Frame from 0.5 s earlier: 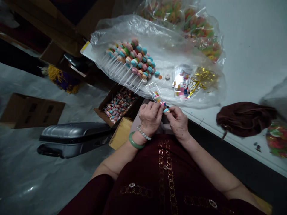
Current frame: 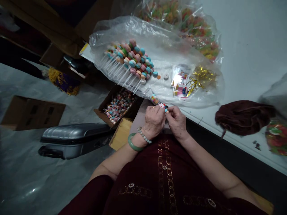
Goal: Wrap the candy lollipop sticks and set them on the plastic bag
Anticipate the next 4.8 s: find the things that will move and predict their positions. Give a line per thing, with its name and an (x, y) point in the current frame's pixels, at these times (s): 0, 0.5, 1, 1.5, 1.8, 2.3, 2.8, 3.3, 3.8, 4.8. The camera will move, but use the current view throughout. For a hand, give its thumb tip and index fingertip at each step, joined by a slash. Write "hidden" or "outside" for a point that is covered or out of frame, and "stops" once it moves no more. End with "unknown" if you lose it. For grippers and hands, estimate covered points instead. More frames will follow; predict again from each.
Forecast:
clear printed candy wrapper: (155, 100) (154, 99) (155, 99) (153, 101) (152, 100) (154, 99) (151, 101) (154, 94) (155, 94) (156, 95)
left hand: (165, 111)/(164, 114) (157, 100)/(158, 102) (163, 103)/(163, 103) (159, 100)/(160, 103) (160, 103)/(161, 104) (161, 102)/(163, 105) (162, 105)/(163, 109) (160, 107)/(160, 105) (160, 106)/(161, 105) (167, 102)/(161, 106)
right hand: (166, 113)/(166, 112) (165, 110)/(167, 110) (163, 110)/(166, 115) (164, 113)/(164, 111) (165, 111)/(165, 113) (163, 110)/(164, 113) (163, 108)/(164, 113) (164, 107)/(166, 109) (164, 107)/(164, 112) (168, 108)/(165, 109)

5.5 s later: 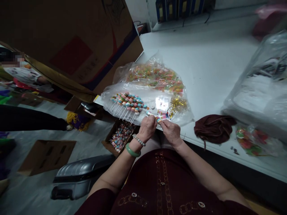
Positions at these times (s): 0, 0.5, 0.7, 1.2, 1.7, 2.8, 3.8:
pastel candy lollipop stick: (155, 118) (151, 112) (149, 111) (148, 112) (146, 114) (142, 113) (142, 116)
clear printed candy wrapper: (152, 116) (149, 111) (148, 110) (146, 111) (145, 113) (141, 113) (141, 115)
left hand: (156, 119)/(156, 124) (152, 115)/(152, 119) (150, 115)/(150, 119) (148, 117)/(148, 120) (150, 117)/(149, 121) (147, 113)/(148, 114) (141, 110)/(142, 112)
right hand: (160, 122)/(160, 125) (155, 116)/(156, 118) (153, 113)/(153, 118) (151, 115)/(154, 119) (149, 114)/(154, 119) (148, 118)/(149, 120) (148, 119)/(150, 120)

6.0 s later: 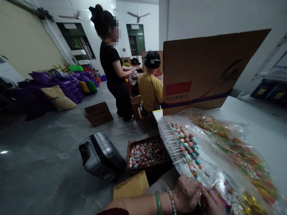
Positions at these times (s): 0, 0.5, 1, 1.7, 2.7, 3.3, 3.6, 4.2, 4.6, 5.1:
pastel candy lollipop stick: (198, 179) (197, 180) (197, 172) (195, 174) (198, 172) (200, 176) (204, 176) (197, 171) (193, 170) (198, 174)
clear printed candy wrapper: (197, 178) (197, 178) (197, 171) (195, 173) (197, 171) (200, 175) (205, 173) (196, 170) (193, 168) (198, 173)
left hand: (200, 193)/(198, 193) (200, 197)/(199, 194) (205, 203)/(203, 200) (207, 183)/(203, 184) (204, 181)/(198, 183) (207, 187)/(201, 191) (203, 181)/(201, 187) (202, 181)/(198, 179) (200, 177)/(193, 181) (205, 187)/(199, 189)

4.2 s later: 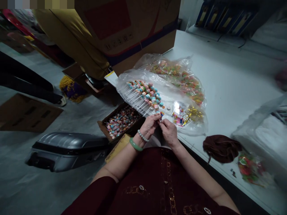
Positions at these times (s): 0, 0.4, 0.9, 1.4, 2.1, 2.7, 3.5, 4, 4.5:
pastel candy lollipop stick: (158, 112) (156, 112) (160, 113) (155, 112) (154, 111) (157, 113) (159, 114) (156, 116) (161, 120)
clear printed candy wrapper: (158, 111) (155, 111) (160, 112) (154, 109) (153, 110) (156, 112) (159, 113) (155, 115) (161, 119)
left hand: (163, 116)/(160, 116) (162, 114)/(158, 119) (165, 118)/(162, 122) (162, 115)/(160, 119) (160, 113)/(157, 116) (166, 119)/(165, 122) (167, 119)/(168, 119) (166, 118)/(168, 118) (171, 128)/(170, 126)
right hand: (161, 123)/(161, 127) (161, 124)/(161, 126) (163, 121)/(163, 121) (162, 123)/(158, 121) (158, 124)/(159, 127) (165, 120)/(164, 120) (162, 122)/(166, 124) (163, 124)/(161, 120) (167, 128)/(168, 125)

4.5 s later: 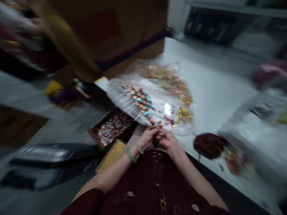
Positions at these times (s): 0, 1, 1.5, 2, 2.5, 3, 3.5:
pastel candy lollipop stick: (153, 123) (159, 119) (164, 119) (168, 120) (164, 117) (166, 118) (165, 120)
clear printed candy wrapper: (153, 122) (160, 118) (164, 118) (169, 118) (165, 116) (167, 117) (166, 119)
gold twist tie: hidden hidden hidden hidden (176, 120) (176, 120) (161, 124)
left hand: (163, 130)/(162, 128) (159, 123)/(156, 128) unknown
right hand: (159, 131)/(160, 127) (183, 123)/(179, 123) (182, 124)/(179, 122) (184, 123)/(182, 122) (177, 124)/(175, 124) (176, 124)/(173, 123) (165, 127)/(163, 129)

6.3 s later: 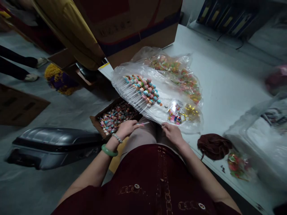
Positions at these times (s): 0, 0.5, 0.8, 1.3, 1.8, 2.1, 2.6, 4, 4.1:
clear printed candy wrapper: hidden (175, 110) (176, 108) (175, 112) (164, 121) (143, 116) (129, 113) (165, 106) (164, 106)
pastel candy lollipop stick: hidden hidden hidden hidden hidden hidden (152, 101) (172, 117) (172, 118)
left hand: (141, 125)/(138, 127) (148, 122)/(148, 124) (163, 121)/(163, 122) (173, 112)/(172, 118) (166, 118)/(165, 119) (146, 114)/(146, 116) (136, 114)/(135, 115) (169, 110)/(169, 108) (169, 110)/(168, 109)
right hand: (165, 127)/(162, 127) (170, 119)/(167, 119) (173, 114)/(174, 113) (178, 118)/(175, 116) (164, 120)/(165, 124) (152, 111)/(154, 115) (145, 104)/(146, 106) (179, 127)/(176, 124) (179, 128)/(176, 124)

